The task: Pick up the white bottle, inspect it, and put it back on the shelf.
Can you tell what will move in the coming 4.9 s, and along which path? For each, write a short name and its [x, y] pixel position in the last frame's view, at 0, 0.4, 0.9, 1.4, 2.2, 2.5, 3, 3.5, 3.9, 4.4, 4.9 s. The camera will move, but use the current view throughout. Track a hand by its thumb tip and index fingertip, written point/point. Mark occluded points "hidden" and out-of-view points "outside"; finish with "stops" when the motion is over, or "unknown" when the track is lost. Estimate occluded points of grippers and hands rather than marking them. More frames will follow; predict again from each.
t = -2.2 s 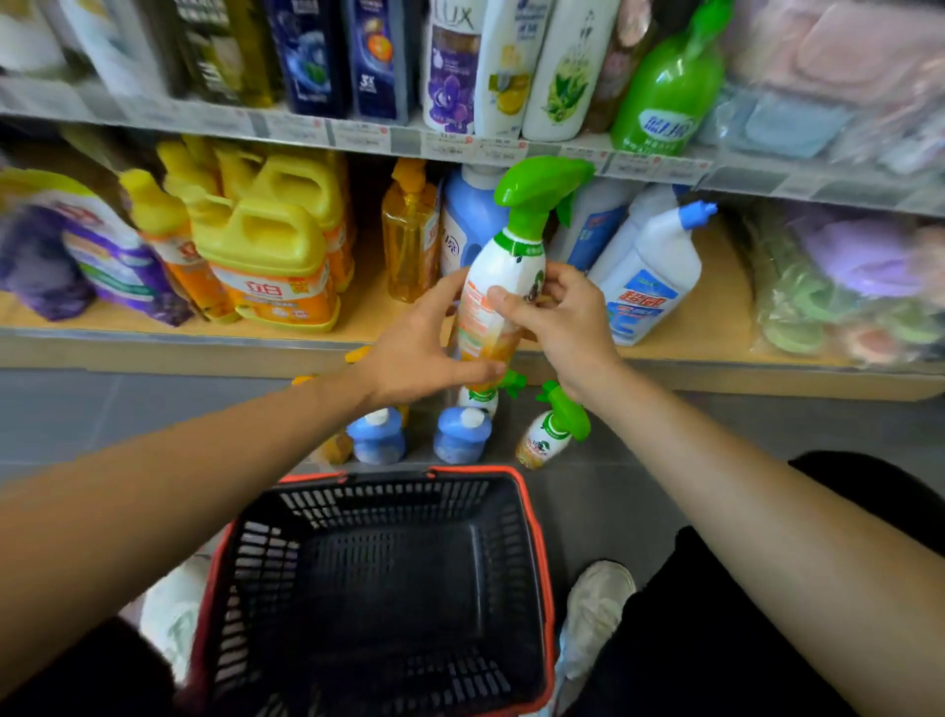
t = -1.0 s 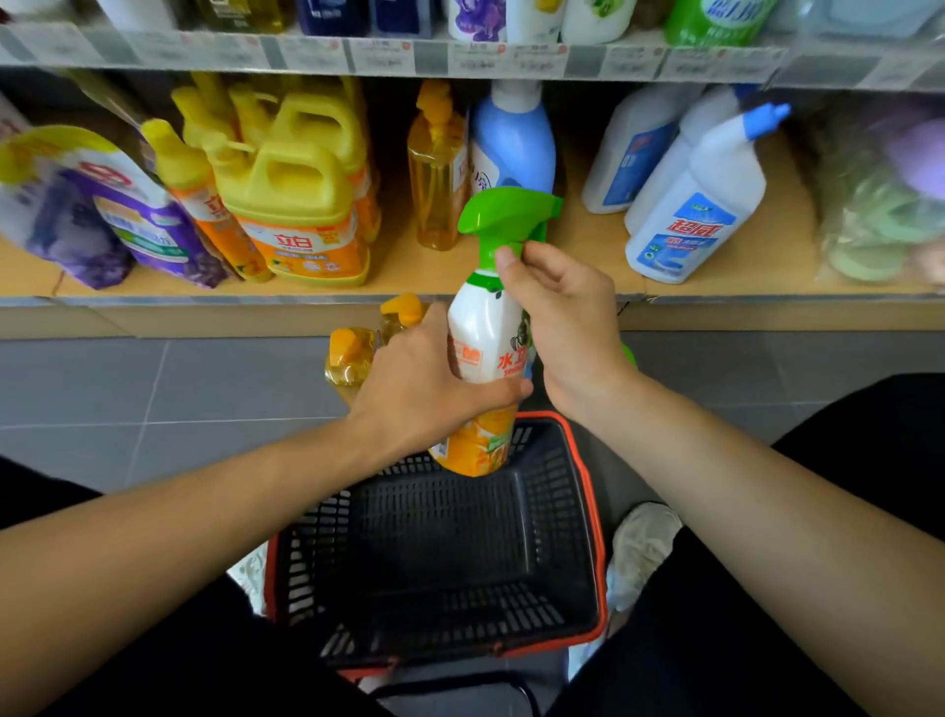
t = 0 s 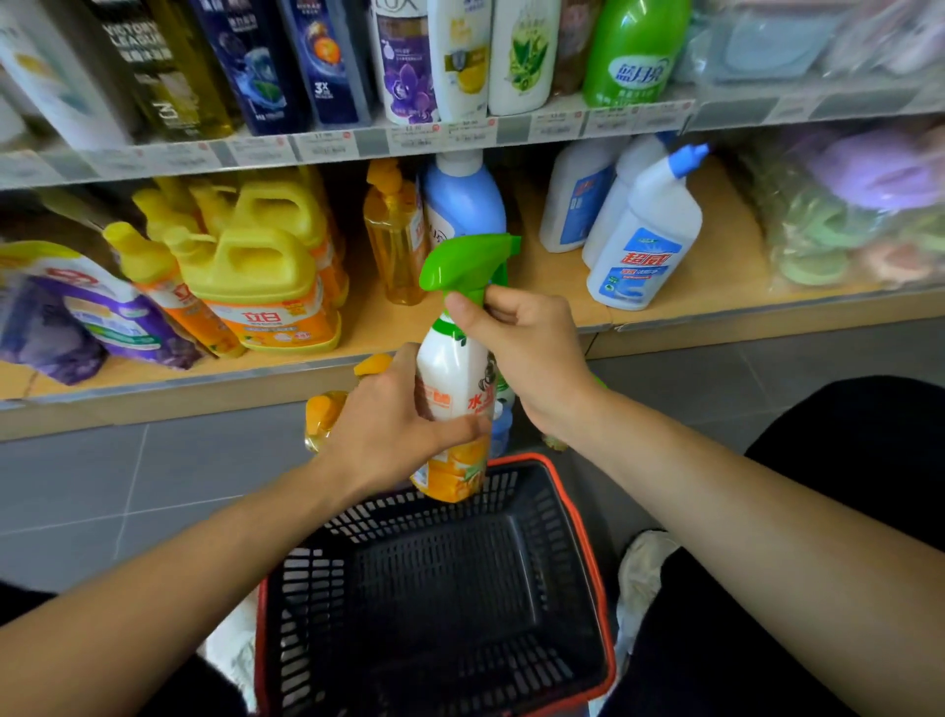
white and orange spray bottle with green trigger: [456, 377] [456, 347] [445, 335] [430, 321] [392, 265] [401, 261] [414, 296] [393, 279] [342, 269] [388, 273] [417, 283]
left hand: [493, 423]/[444, 372] [478, 406]/[458, 337] [462, 395]/[453, 329] [446, 350]/[439, 306] [424, 281]/[405, 230] [429, 276]/[421, 234] [414, 279]/[440, 274] [387, 246]/[427, 255] [335, 243]/[379, 256] [340, 271]/[357, 296] [365, 269]/[398, 279]
right hand: [450, 299]/[454, 323] [461, 282]/[445, 268] [495, 250]/[505, 243] [490, 206]/[490, 160] [481, 110]/[470, 107] [474, 124]/[472, 79] [454, 180]/[468, 95] [424, 281]/[434, 212] [403, 407]/[419, 325] [430, 333]/[468, 238] [414, 326]/[442, 228]

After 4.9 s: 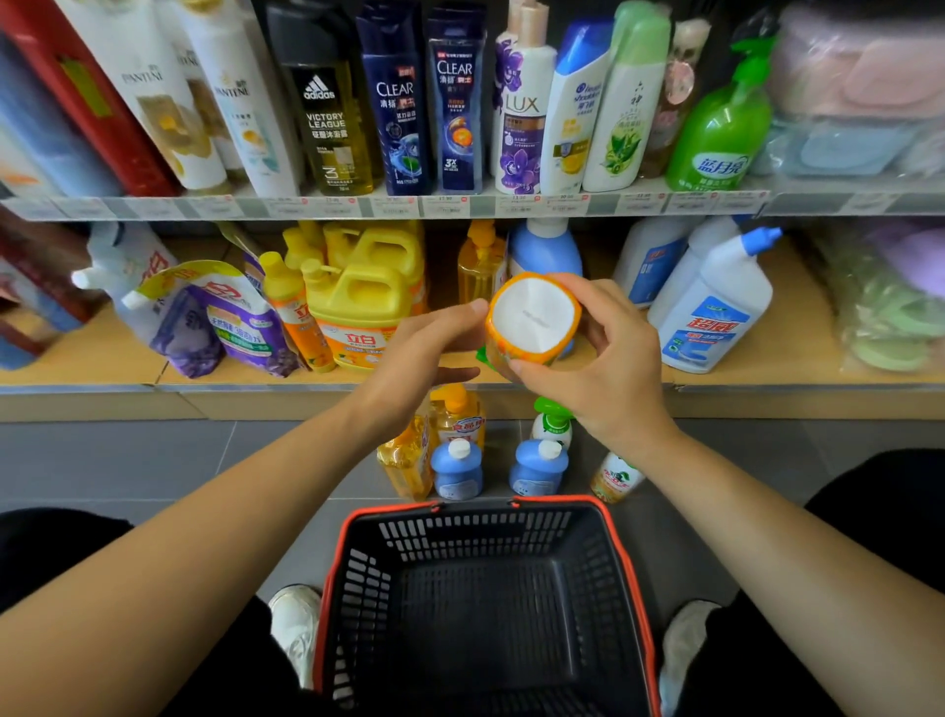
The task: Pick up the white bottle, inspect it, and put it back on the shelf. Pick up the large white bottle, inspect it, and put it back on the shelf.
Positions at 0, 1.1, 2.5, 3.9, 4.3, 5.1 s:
white and orange spray bottle with green trigger: [526, 322] [507, 346] [536, 339] [511, 430] stops
white toilet cleaner bottle with blue cap: [716, 306] [716, 306] [716, 306] [706, 299] [706, 306] [560, 331]
left hand: [483, 307]/[505, 318] [530, 395]/[515, 301] [477, 387]/[478, 376] [478, 389]/[473, 381] [549, 356]/[555, 345] [563, 356]/[554, 321]
right hand: [515, 358]/[548, 281] [515, 378]/[506, 315] [597, 324]/[600, 298] [691, 298]/[746, 294] [717, 255]/[736, 246] [614, 232]/[612, 220]

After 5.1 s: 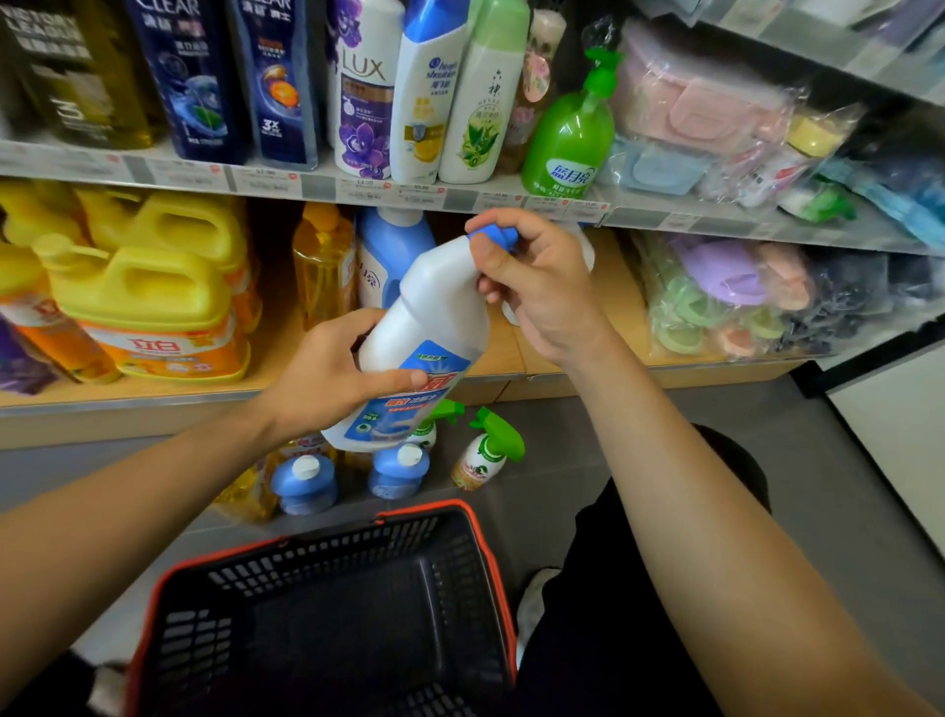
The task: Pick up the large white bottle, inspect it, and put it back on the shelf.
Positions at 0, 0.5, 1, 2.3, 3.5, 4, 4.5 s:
white toilet cleaner bottle with blue cap: [416, 347] [384, 414] [380, 405] [377, 499] [340, 424] [263, 358] [346, 393]
left hand: [420, 380]/[410, 334] [399, 438]/[392, 398] [373, 474]/[352, 391] [385, 535]/[388, 467] [328, 446]/[339, 415] [224, 364]/[259, 340] [299, 425]/[245, 341]
right hand: [473, 246]/[471, 232] [467, 326]/[463, 294] [464, 331]/[455, 336] [455, 408]/[445, 352] [429, 392]/[404, 355] [320, 510]/[340, 415] [380, 437]/[424, 319]

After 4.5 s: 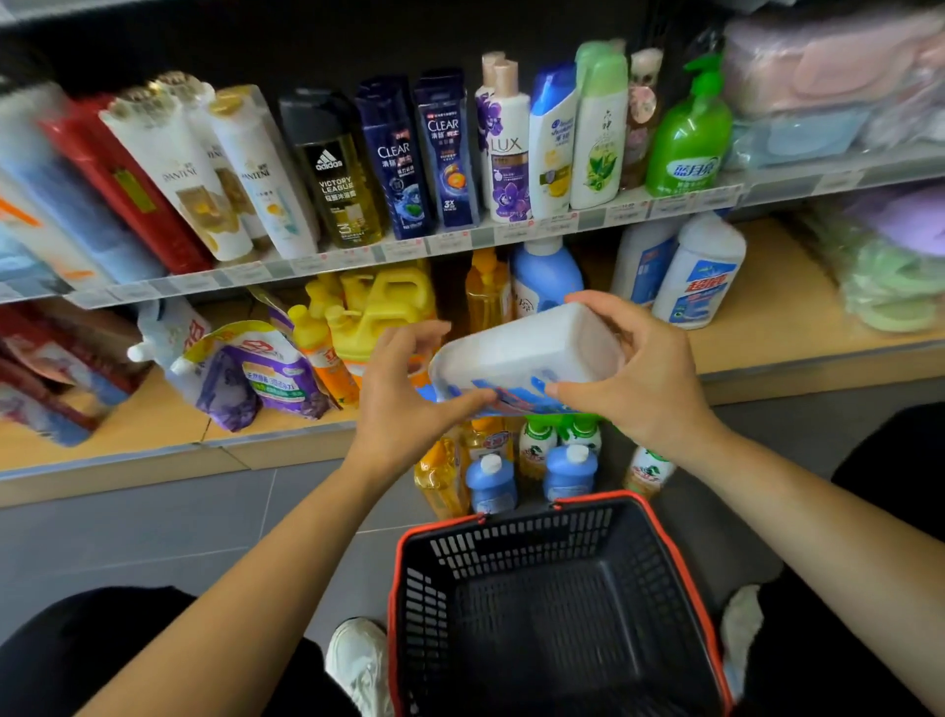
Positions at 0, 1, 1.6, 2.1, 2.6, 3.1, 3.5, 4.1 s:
white toilet cleaner bottle with blue cap: [520, 362] [483, 376] [512, 385] [512, 378] [473, 352] [528, 362] [618, 319] [661, 369]
left hand: [491, 387]/[452, 336] [499, 424]/[468, 338] [513, 436]/[478, 352] [518, 427]/[482, 343] [466, 353]/[433, 324] [493, 392]/[496, 395] [545, 429]/[538, 402] [548, 450]/[555, 411]
right hand: [548, 385]/[569, 294] [525, 416]/[522, 355] [553, 344]/[553, 327] [543, 372]/[550, 319] [531, 469]/[527, 434] [604, 340]/[601, 336] [654, 269]/[659, 257] [659, 344]/[655, 322]

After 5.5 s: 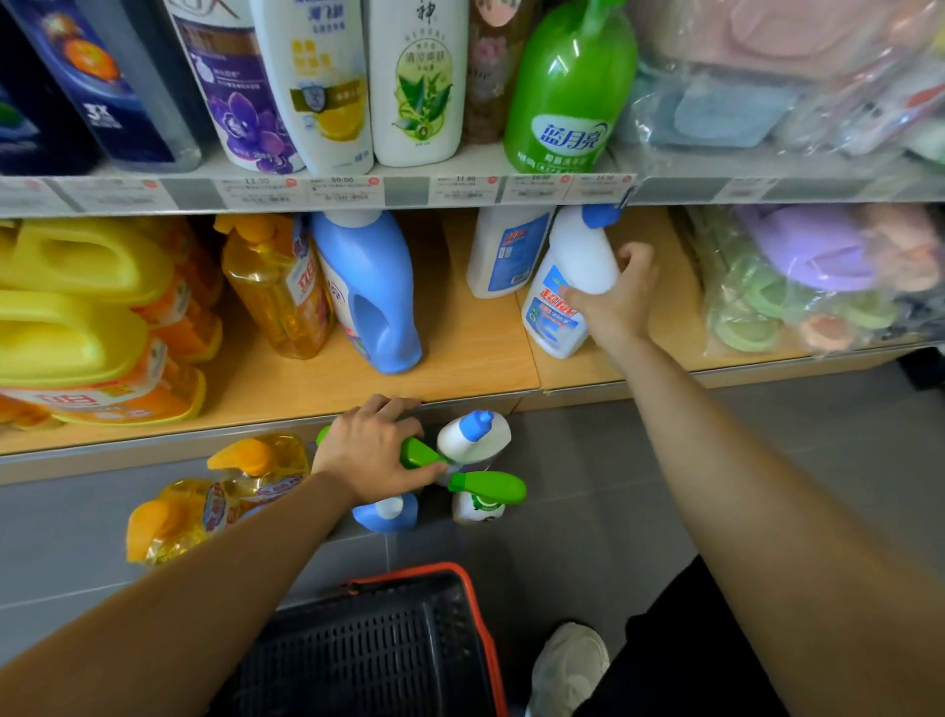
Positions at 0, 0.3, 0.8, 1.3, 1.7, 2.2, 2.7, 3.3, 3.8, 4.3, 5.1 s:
white toilet cleaner bottle with blue cap: [570, 284] [553, 294] [526, 318] outside outside outside outside outside outside outside outside
left hand: [444, 464]/[419, 438] [443, 463]/[421, 432] [438, 398]/[434, 348] [255, 532]/[252, 413] [19, 641]/[9, 571] outside/[8, 556] outside outside/[17, 572] outside outside [62, 621]/[104, 533]
right hand: [564, 294]/[614, 260] [533, 312]/[564, 261] [518, 342]/[545, 259] [327, 609]/[348, 433] outside/[288, 575] outside/[253, 628] outside/[234, 654] outside/[239, 637] outside/[231, 647] outside/[221, 643] outside/[269, 600]

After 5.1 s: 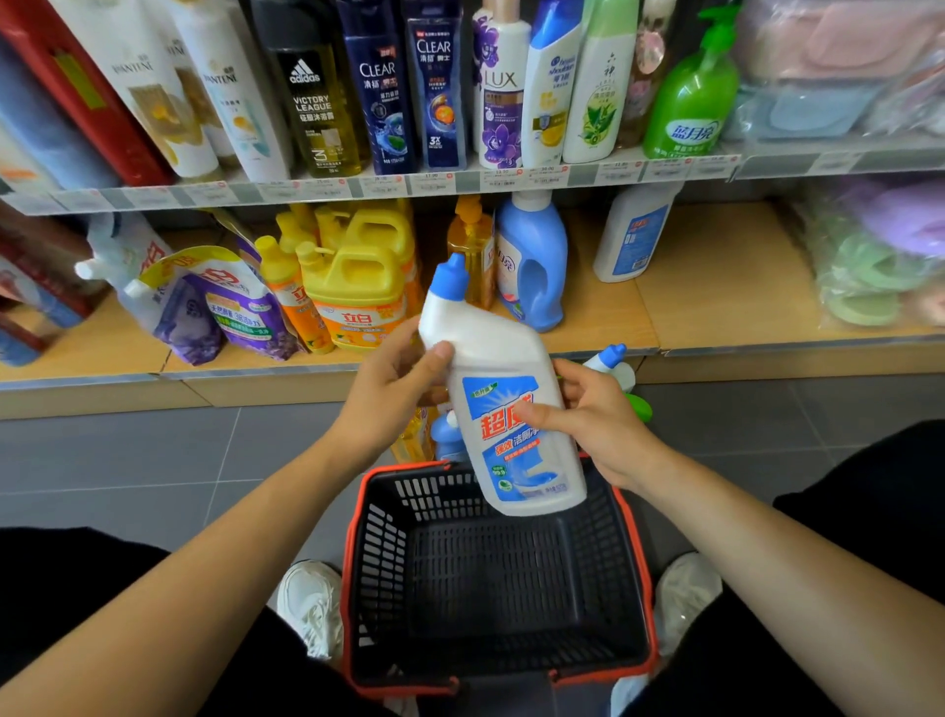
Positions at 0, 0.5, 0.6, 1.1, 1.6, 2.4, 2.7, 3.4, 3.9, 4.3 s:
white toilet cleaner bottle with blue cap: [502, 396] [536, 345] [542, 338] [530, 335] [492, 372] [498, 434] [509, 426] [496, 403] [504, 401] [507, 406]
left hand: [444, 350]/[450, 324] [516, 463]/[509, 429] [521, 452]/[506, 416] [488, 387]/[461, 349] [492, 387]/[452, 326] [517, 389]/[487, 391] [503, 395]/[511, 359] [499, 387]/[476, 368] [446, 356]/[461, 341] [439, 348]/[460, 334]
right hand: [519, 409]/[519, 376] [560, 349]/[553, 337] [570, 341]/[557, 328] [550, 360]/[530, 358] [521, 403]/[541, 345] [493, 475]/[491, 390] [496, 458]/[506, 384] [503, 443]/[519, 367] [507, 432]/[522, 361] [514, 429]/[525, 365]

